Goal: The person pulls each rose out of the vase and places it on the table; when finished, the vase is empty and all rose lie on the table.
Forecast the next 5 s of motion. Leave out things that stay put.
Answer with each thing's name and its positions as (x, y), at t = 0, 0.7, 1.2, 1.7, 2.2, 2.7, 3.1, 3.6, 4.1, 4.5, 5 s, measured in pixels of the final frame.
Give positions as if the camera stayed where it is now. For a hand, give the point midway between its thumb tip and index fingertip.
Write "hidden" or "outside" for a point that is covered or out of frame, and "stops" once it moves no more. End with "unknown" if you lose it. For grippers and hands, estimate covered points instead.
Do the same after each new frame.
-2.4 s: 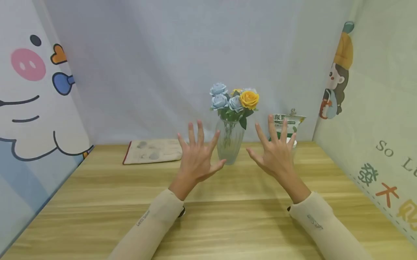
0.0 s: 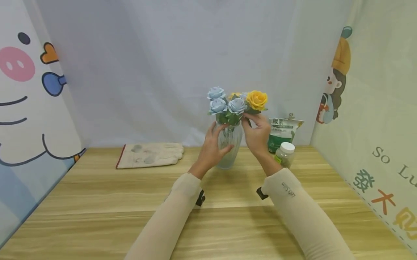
yellow rose: (257, 100) (287, 69) (335, 38) (345, 38) (311, 73) (283, 112) (275, 138) (278, 155) (284, 163) (288, 165) (292, 166)
right hand: (239, 116) (257, 94) (280, 72) (290, 82) (279, 118) (269, 151) (272, 169) (279, 179) (287, 184) (291, 186) (294, 186)

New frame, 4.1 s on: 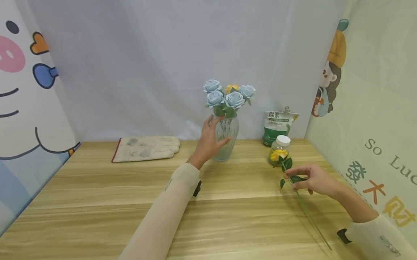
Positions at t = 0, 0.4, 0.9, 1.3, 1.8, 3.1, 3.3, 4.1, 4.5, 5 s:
yellow rose: (279, 155) (283, 157) (287, 157) (289, 159) (289, 162) (290, 166) (288, 167) (299, 167) stops
right hand: (281, 176) (285, 177) (289, 177) (290, 178) (289, 180) (293, 184) (295, 183) (287, 170) (265, 160) (240, 141)

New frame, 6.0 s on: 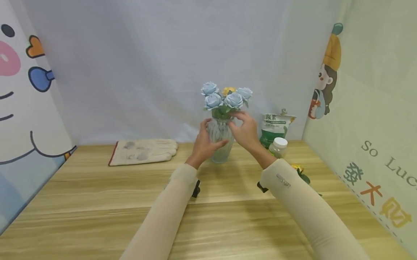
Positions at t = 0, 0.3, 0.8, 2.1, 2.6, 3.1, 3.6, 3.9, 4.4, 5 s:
light blue rose with light green leaves: (234, 100) (233, 101) (237, 97) (250, 71) (258, 64) (271, 60) (293, 66) (289, 78) (286, 100) (290, 119)
right hand: (225, 119) (224, 119) (226, 115) (235, 94) (240, 89) (249, 85) (264, 94) (265, 107) (267, 128) (277, 145)

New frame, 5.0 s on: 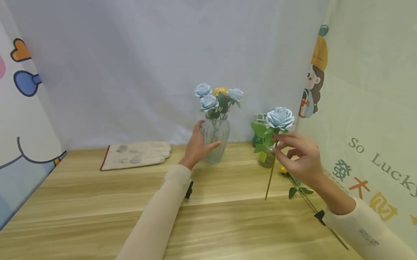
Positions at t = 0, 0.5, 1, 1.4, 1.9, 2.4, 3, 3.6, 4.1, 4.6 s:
light blue rose with light green leaves: (280, 118) (279, 130) (276, 141) (273, 146) (272, 157) (273, 160) (272, 160) (270, 166) stops
right hand: (268, 144) (273, 154) (274, 164) (272, 170) (275, 176) (277, 175) (275, 176) (273, 181) (274, 183) (275, 185)

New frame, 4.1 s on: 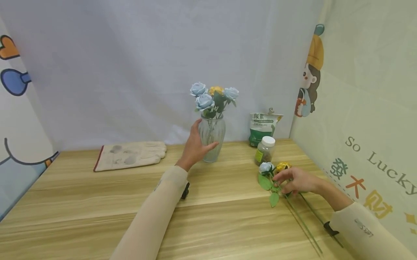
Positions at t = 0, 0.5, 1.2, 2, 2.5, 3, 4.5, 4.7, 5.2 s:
right hand: (270, 183) (271, 184) (269, 167) (240, 130) (225, 122) (217, 116) (217, 115) (218, 115) (220, 110)

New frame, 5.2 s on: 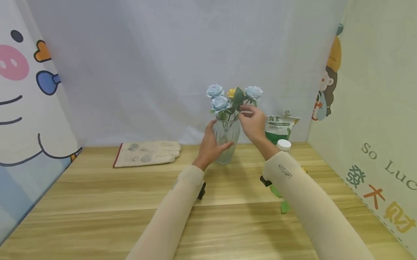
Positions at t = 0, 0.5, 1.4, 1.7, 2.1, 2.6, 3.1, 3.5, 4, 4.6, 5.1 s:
light blue rose with dark green leaves: (253, 92) (265, 87) (290, 78) (305, 76) (325, 77) (328, 87) (319, 106) (299, 120) (280, 136) (266, 158) (259, 173)
right hand: (236, 112) (242, 106) (259, 96) (269, 94) (283, 95) (287, 111) (286, 130) (278, 146) (271, 162) (265, 179) (264, 191)

